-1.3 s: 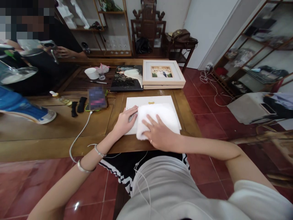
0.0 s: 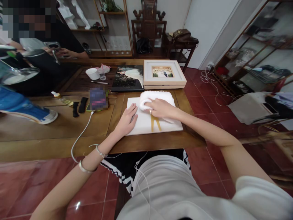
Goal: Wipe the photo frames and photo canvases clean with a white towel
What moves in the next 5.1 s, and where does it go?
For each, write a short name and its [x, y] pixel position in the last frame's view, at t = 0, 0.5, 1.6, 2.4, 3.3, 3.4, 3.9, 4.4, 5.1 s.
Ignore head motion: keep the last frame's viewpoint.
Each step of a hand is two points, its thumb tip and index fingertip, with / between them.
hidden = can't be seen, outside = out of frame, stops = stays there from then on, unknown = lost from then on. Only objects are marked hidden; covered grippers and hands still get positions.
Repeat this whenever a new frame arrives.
white towel: [157, 104] [142, 97] hidden [177, 115] [174, 126] [170, 115] [159, 114] [157, 103] [158, 124]
right hand: [147, 110]/[145, 110] [131, 100]/[133, 103] unknown

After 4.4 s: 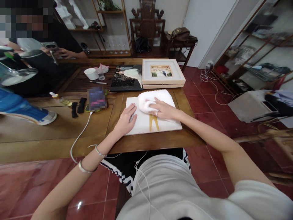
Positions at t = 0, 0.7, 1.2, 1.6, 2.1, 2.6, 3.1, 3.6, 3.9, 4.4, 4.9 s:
white towel: [156, 103] [157, 124] [146, 112] [156, 114] [137, 98] [168, 98] [179, 121] [165, 101] [163, 123] [160, 98] [163, 118]
left hand: [137, 115]/[138, 107] [137, 115]/[139, 107] [127, 109]/[132, 100] [136, 112]/[139, 109] stops
right hand: [150, 112]/[147, 113] [153, 140]/[146, 139] [140, 127]/[135, 127] [156, 125]/[155, 127] [126, 100]/[127, 103] [161, 96]/[159, 94] [175, 130]/[179, 134] [158, 110]/[153, 108] [160, 141]/[152, 141] [159, 108]/[148, 104] [167, 132]/[152, 132]

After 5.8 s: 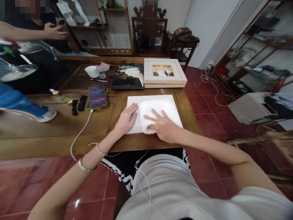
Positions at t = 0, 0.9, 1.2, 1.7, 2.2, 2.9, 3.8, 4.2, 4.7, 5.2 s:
white towel: [159, 116] [158, 114] [153, 99] [157, 121] [138, 96] [176, 114] [176, 115] [173, 108] [173, 118] [165, 102]
left hand: [137, 113]/[140, 107] [137, 113]/[140, 107] [134, 110]/[137, 102] [136, 110]/[139, 105] [137, 113]/[140, 109] stops
right hand: [158, 129]/[146, 129] [160, 127]/[147, 126] [148, 109]/[139, 105] [153, 133]/[144, 133] [133, 101]/[126, 101] [181, 125]/[168, 126] [181, 127]/[170, 127] [177, 118]/[168, 118] [173, 132]/[160, 130] [163, 112]/[154, 109]

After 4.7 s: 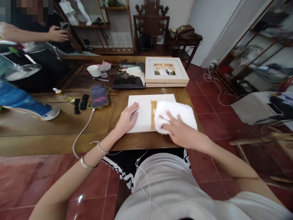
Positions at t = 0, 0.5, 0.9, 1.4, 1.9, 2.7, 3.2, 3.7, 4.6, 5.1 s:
white towel: [174, 118] [166, 101] [159, 116] [158, 101] [158, 124] [150, 123] [150, 82] [150, 93] [176, 106] [177, 107]
left hand: [138, 113]/[141, 107] [138, 113]/[141, 107] [138, 113]/[142, 107] [138, 113]/[142, 107] [137, 114]/[141, 106] [130, 107]/[136, 99] [139, 112]/[141, 107] stops
right hand: [174, 131]/[161, 129] [164, 111]/[155, 109] [153, 131]/[144, 129] [157, 111]/[147, 108] [150, 137]/[143, 137] [148, 139]/[143, 140] [155, 98]/[144, 94] [152, 101]/[142, 102] [183, 119]/[169, 118] [184, 119]/[171, 119]

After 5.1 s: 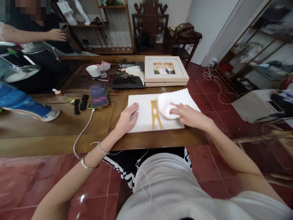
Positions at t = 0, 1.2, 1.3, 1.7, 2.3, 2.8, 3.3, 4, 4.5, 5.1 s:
white towel: [177, 106] [165, 124] [163, 114] [158, 98] [159, 103] [163, 112] [158, 96] [162, 118] [141, 93] [179, 107]
right hand: [185, 118]/[171, 118] [167, 140]/[155, 143] [167, 129]/[154, 132] [156, 109]/[145, 107] [157, 117]/[146, 115] [163, 126]/[154, 127] [155, 105]/[145, 103] [158, 132]/[151, 132] [136, 100]/[132, 103] [181, 120]/[171, 120]

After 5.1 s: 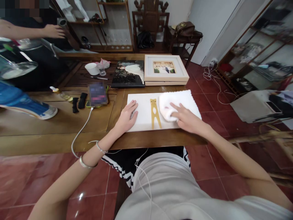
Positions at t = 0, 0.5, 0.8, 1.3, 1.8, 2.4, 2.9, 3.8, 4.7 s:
white towel: [179, 107] [173, 95] [177, 107] [176, 107] [160, 105] [160, 98] [164, 121] [154, 116] [160, 102]
left hand: [138, 112]/[140, 105] [138, 112]/[140, 105] [138, 112]/[140, 105] [138, 112]/[139, 105] [138, 112]/[139, 105] [139, 112]/[140, 105] [138, 112]/[140, 105] [133, 107]/[138, 101] [140, 113]/[143, 107]
right hand: [181, 119]/[170, 119] [176, 106]/[163, 106] [181, 120]/[169, 121] [175, 118]/[163, 114] [157, 120]/[149, 119] [159, 110]/[151, 111] [163, 136]/[154, 137] [150, 134]/[143, 131] [153, 111]/[148, 112]

